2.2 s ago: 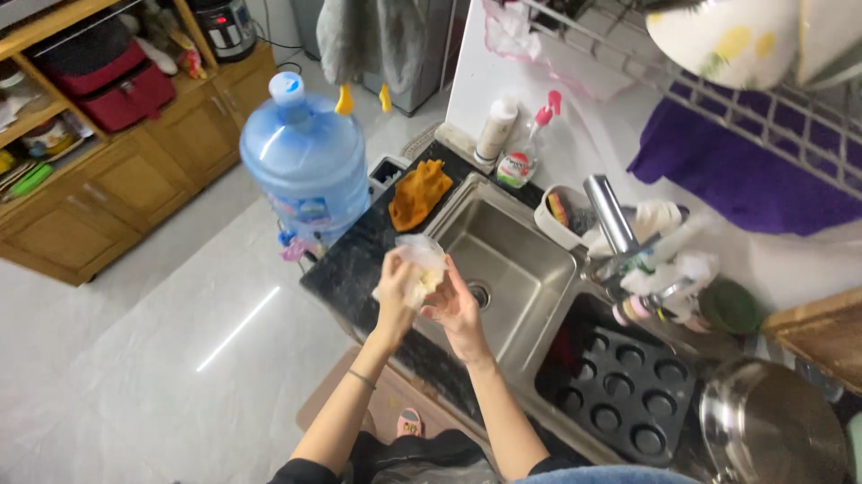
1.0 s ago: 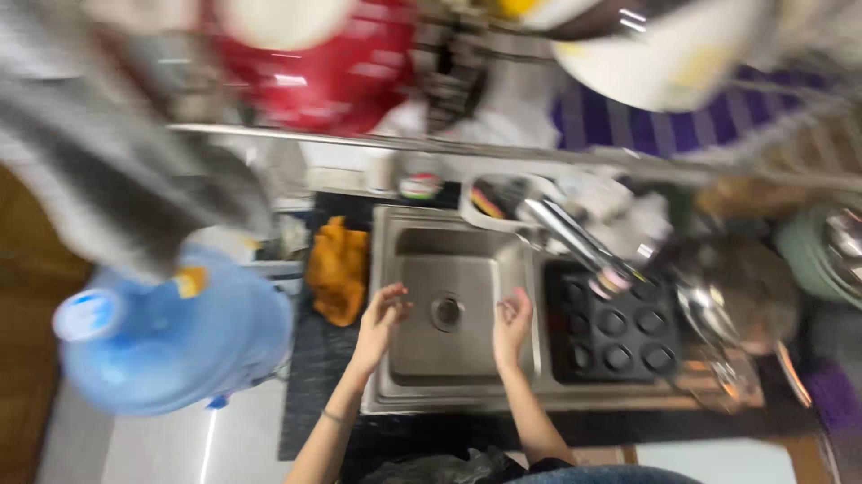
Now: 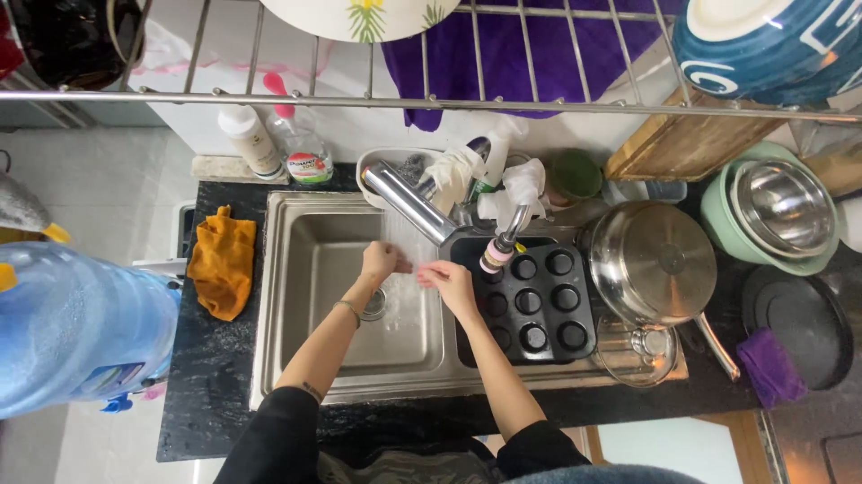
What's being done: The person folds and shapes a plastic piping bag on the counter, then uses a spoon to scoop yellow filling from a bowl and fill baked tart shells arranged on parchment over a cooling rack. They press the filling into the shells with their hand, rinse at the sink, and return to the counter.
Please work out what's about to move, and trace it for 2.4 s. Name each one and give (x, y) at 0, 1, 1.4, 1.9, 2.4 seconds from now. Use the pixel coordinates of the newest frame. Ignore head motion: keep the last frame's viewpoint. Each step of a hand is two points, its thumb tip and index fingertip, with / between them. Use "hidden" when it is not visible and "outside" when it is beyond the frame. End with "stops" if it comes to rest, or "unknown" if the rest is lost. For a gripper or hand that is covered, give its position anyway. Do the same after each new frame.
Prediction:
grey hand towel: (19, 206) (19, 206) (234, 54) (259, 89) hidden
left hand: (397, 254)/(403, 256) (321, 342)/(326, 302) (148, 182)/(85, 161) (216, 193)/(203, 175) unknown
right hand: (426, 269)/(421, 267) (469, 295)/(459, 278) (266, 182)/(302, 134) (275, 220)/(278, 208) outside

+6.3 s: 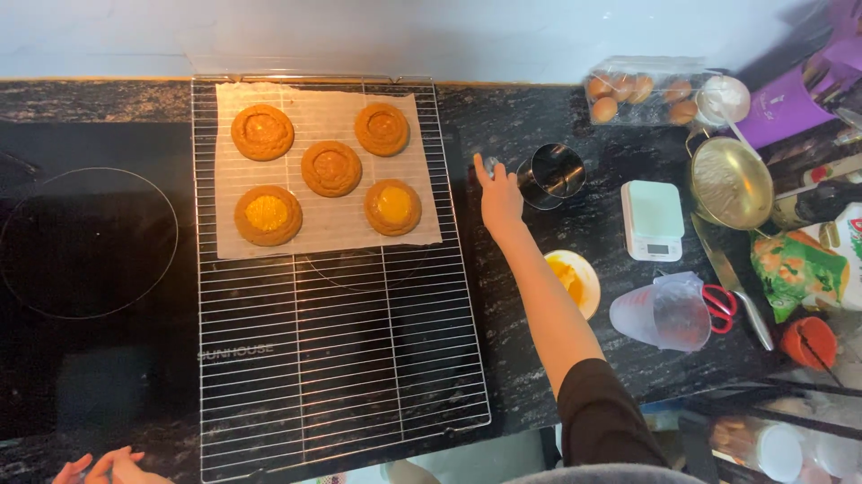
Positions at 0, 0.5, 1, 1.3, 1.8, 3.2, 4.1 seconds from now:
metal spoon: (492, 167) (499, 212) (499, 212) (499, 212) (499, 212) (499, 212) (485, 191)
right hand: (491, 188)/(478, 156) (531, 325)/(528, 313) outside unknown

